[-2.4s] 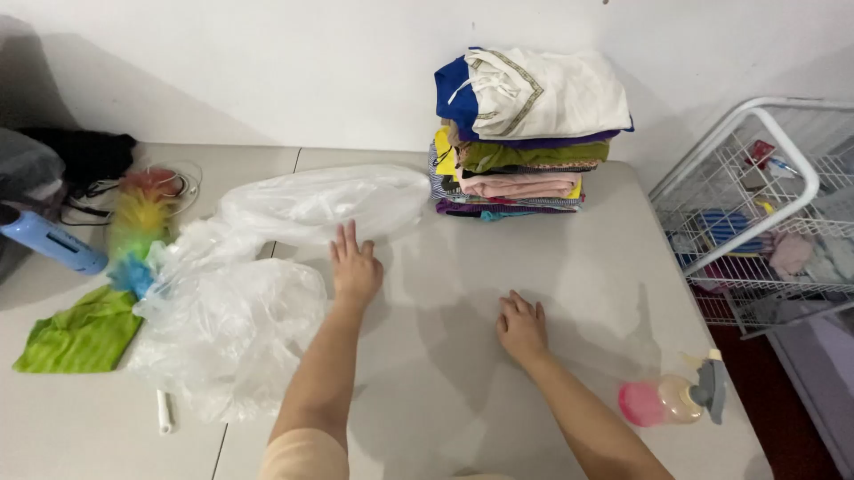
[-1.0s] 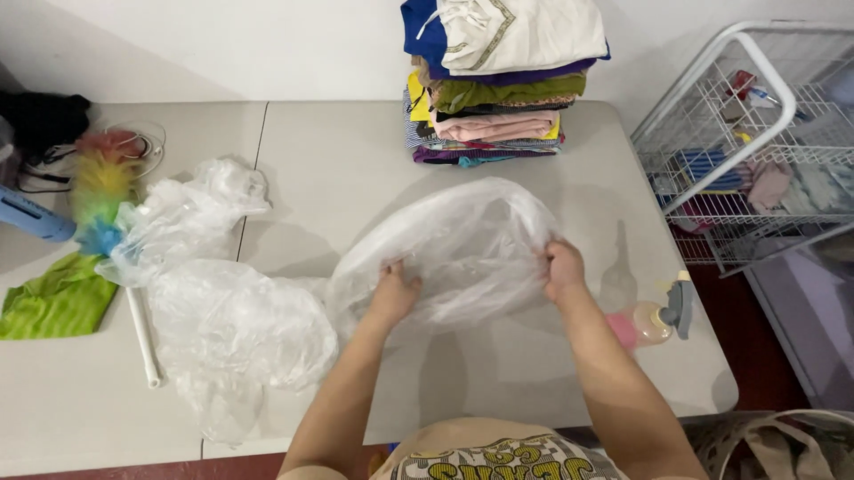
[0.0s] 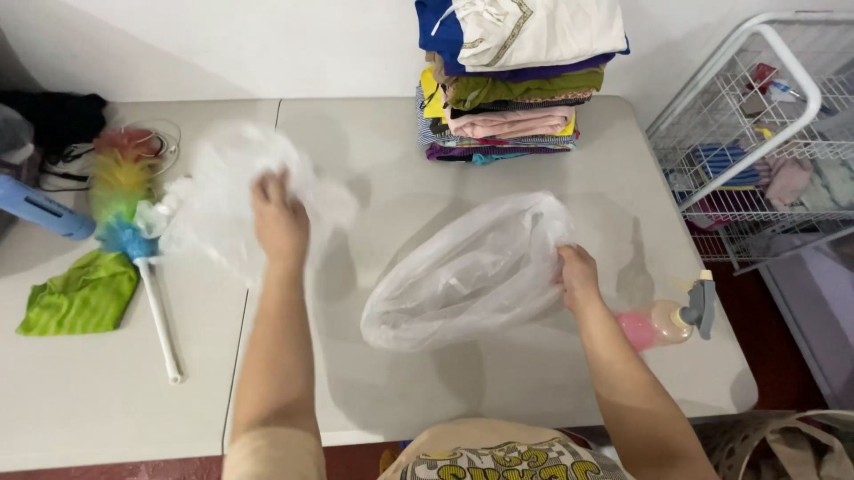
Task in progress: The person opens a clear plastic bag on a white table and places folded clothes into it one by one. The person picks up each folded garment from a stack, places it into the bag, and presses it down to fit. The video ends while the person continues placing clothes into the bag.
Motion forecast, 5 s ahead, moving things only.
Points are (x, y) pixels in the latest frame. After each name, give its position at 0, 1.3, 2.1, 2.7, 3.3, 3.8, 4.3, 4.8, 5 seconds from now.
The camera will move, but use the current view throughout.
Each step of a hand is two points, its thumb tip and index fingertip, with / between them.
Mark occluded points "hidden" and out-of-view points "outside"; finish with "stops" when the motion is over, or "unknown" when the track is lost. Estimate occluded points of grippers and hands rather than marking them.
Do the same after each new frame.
clear plastic bag with rolled rim: (467, 272) (471, 284) (467, 288) (465, 263) (469, 279) (466, 278) (471, 273) (481, 264) (485, 288)
large crumpled clear plastic bag: (254, 200) (348, 210) (273, 130) (250, 128) stops
left hand: (294, 209)/(285, 174) (346, 250)/(336, 240) (364, 210)/(330, 190) (374, 250)/(365, 242) (415, 294)/(389, 235) (371, 262)/(377, 247) (367, 239)/(359, 234) (420, 277)/(376, 209) (424, 294)/(398, 223)
right hand: (557, 245)/(559, 246) (557, 255)/(569, 258) (554, 259)/(568, 261) (576, 243)/(576, 243) (528, 256)/(577, 229) (575, 233)/(596, 217) (564, 232)/(581, 217) (537, 242)/(564, 206) (539, 250)/(555, 213)

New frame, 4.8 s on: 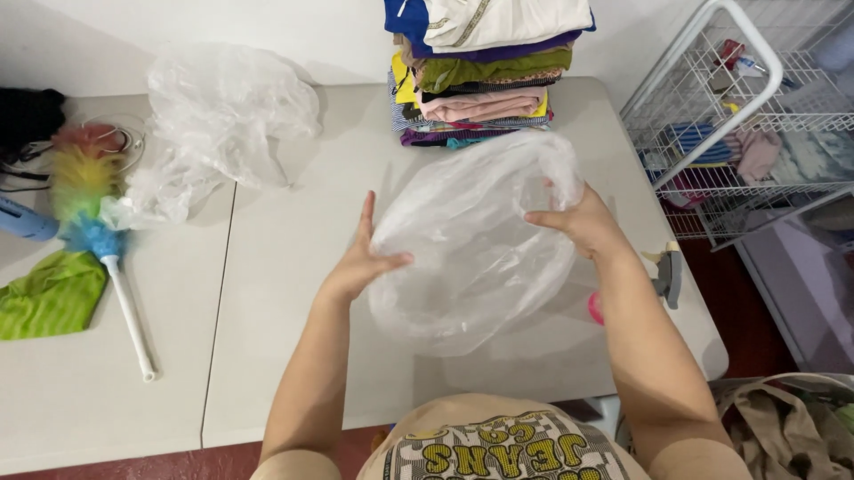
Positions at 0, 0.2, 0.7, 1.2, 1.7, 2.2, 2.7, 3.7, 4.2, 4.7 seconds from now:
clear plastic bag with rolled rim: (470, 243) (474, 266) (468, 265) (476, 262) (469, 268) (467, 274) (467, 271) (465, 281) (464, 287) (465, 293)
left hand: (410, 256)/(364, 190) (414, 272)/(387, 205) (358, 239)/(359, 227) (379, 258)/(369, 240) (365, 267)/(357, 240) (372, 277)/(351, 239) (364, 261)/(345, 234) (419, 306)/(423, 259) (448, 304)/(448, 267) (436, 321)/(441, 269)
right hand: (524, 219)/(550, 184) (527, 227)/(542, 192) (546, 231)/(556, 204) (561, 214)/(568, 196) (575, 220)/(573, 208) (554, 246)/(566, 210) (488, 275)/(484, 271) (480, 293)/(475, 256) (466, 299)/(484, 252) (487, 324)/(487, 253)

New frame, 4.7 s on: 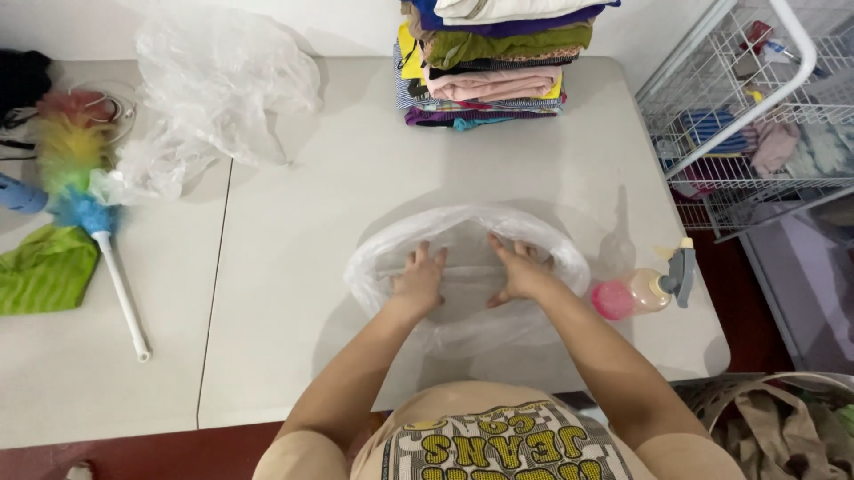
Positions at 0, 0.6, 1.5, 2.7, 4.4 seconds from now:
clear plastic bag with rolled rim: (467, 276) (457, 278) (462, 270) (452, 254) (475, 266)
folded white garment with olive trim: (518, 11) (518, 11) (518, 11) (518, 11) (526, 125)
left hand: (437, 304)/(443, 251) (412, 304)/(424, 245) (413, 306)/(425, 234) (433, 255)/(427, 223) (473, 196)/(496, 172)
right hand: (488, 308)/(491, 235) (483, 298)/(489, 250) (493, 292)/(500, 236) (625, 33)/(622, 25) (594, 105)/(595, 93)

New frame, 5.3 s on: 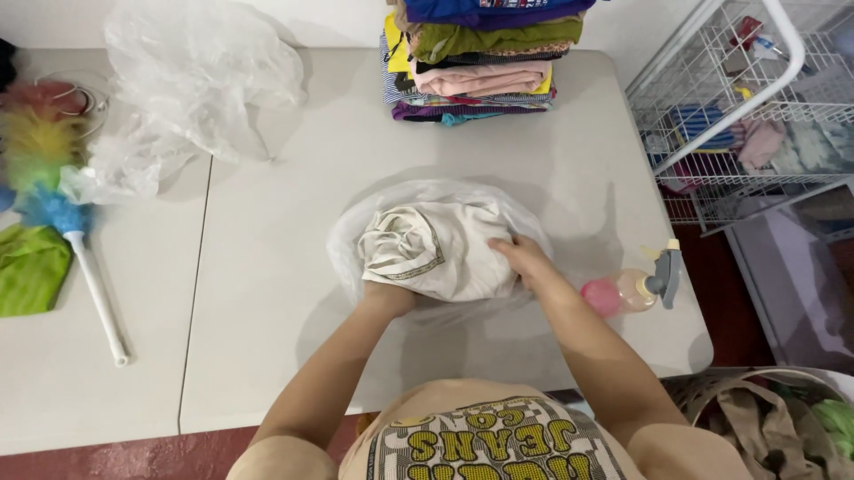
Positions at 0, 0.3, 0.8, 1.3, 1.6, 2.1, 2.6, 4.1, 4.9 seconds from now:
folded white garment with olive trim: (438, 248) (442, 255) (437, 261) (444, 261) (451, 261) (450, 255) (448, 257) (431, 188) (431, 188)
folded blue shirt with logo: (487, 8) (487, 8) (487, 8) (487, 8) (487, 8) (487, 8) (487, 8) outside outside
left hand: (434, 295)/(416, 263) (427, 329)/(412, 302) (419, 307)/(402, 300) (422, 281)/(408, 270) (442, 293)/(434, 240) (424, 301)/(433, 235) (428, 290)/(435, 239) (444, 169)/(446, 142) (510, 111)/(507, 60)
right hand: (489, 237)/(506, 237) (499, 241)/(518, 229) (496, 263)/(515, 235) (496, 253)/(493, 239) (482, 245)/(494, 228) (485, 237)/(497, 216) (491, 243)/(496, 228) (617, 6)/(621, 22) outside

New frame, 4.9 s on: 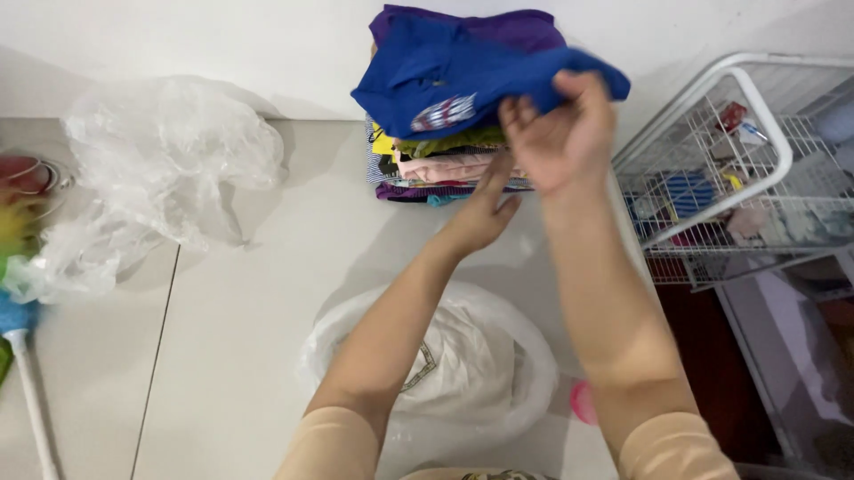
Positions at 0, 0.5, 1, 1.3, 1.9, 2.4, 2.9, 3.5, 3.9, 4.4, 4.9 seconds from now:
clear plastic bag with rolled rim: (434, 367) (434, 367) (434, 367) (434, 367) (434, 367) (434, 367) (438, 340) (443, 336) (447, 355) (441, 333) (445, 334)
folded blue shirt with logo: (480, 80) (468, 197) (415, 305) (420, 303) (422, 308) (425, 299) (418, 312) (421, 309) (419, 319) (427, 314) (435, 316)
left hand: (513, 204)/(511, 152) (439, 224)/(436, 221) (425, 273)/(417, 271) (373, 295)/(366, 295) (377, 350)/(360, 352) (408, 352)/(382, 355) (377, 364)/(370, 364) (389, 364)/(391, 362) (380, 354)/(377, 349) (341, 315)/(330, 307) (335, 287)/(340, 286)
right hand: (565, 84)/(561, 74) (560, 258)/(555, 213) (536, 333)/(528, 282) (510, 319)/(508, 297) (507, 288)/(518, 279) (509, 283)/(526, 276) (505, 307)/(524, 281) (508, 302)/(525, 290) (495, 330)/(515, 308) (378, 333)/(372, 286) (389, 358)/(375, 311)

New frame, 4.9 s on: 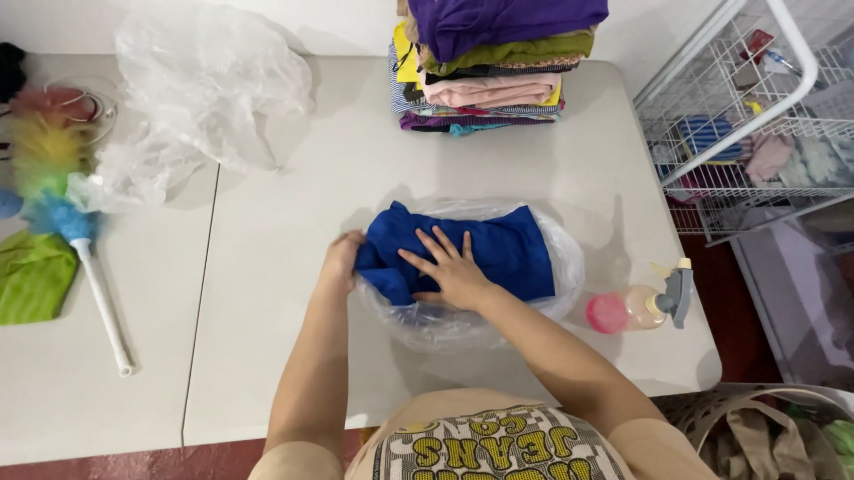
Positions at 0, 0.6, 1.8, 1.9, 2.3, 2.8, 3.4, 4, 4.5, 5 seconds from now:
clear plastic bag with rolled rim: (467, 273) (468, 274) (469, 267) (471, 269) (472, 259) (478, 250) (473, 258) stops
folded blue shirt with logo: (458, 255) (459, 258) (472, 261) (472, 262) (466, 252) (473, 244) (475, 252) stops
folded purple shirt: (507, 24) (507, 24) (507, 24) (507, 24) (507, 24) (507, 24) (507, 24) (513, 17) (499, 19) (514, 133)
left hand: (361, 235)/(365, 236) (383, 231)/(385, 241) (412, 239)/(414, 205) (439, 252)/(446, 222) (443, 280)/(432, 228) (438, 240)/(425, 222) (449, 224)/(450, 220) (476, 194)/(488, 189) (538, 163)/(531, 115) (494, 178)/(494, 144)
right hand: (414, 295)/(401, 251) (407, 289)/(411, 229) (424, 262)/(420, 247) (451, 241)/(447, 230) (500, 225)/(515, 209) (515, 223)/(524, 224) (630, 35)/(624, 34) outside (589, 12)/(576, 13) (643, 125)/(615, 114)

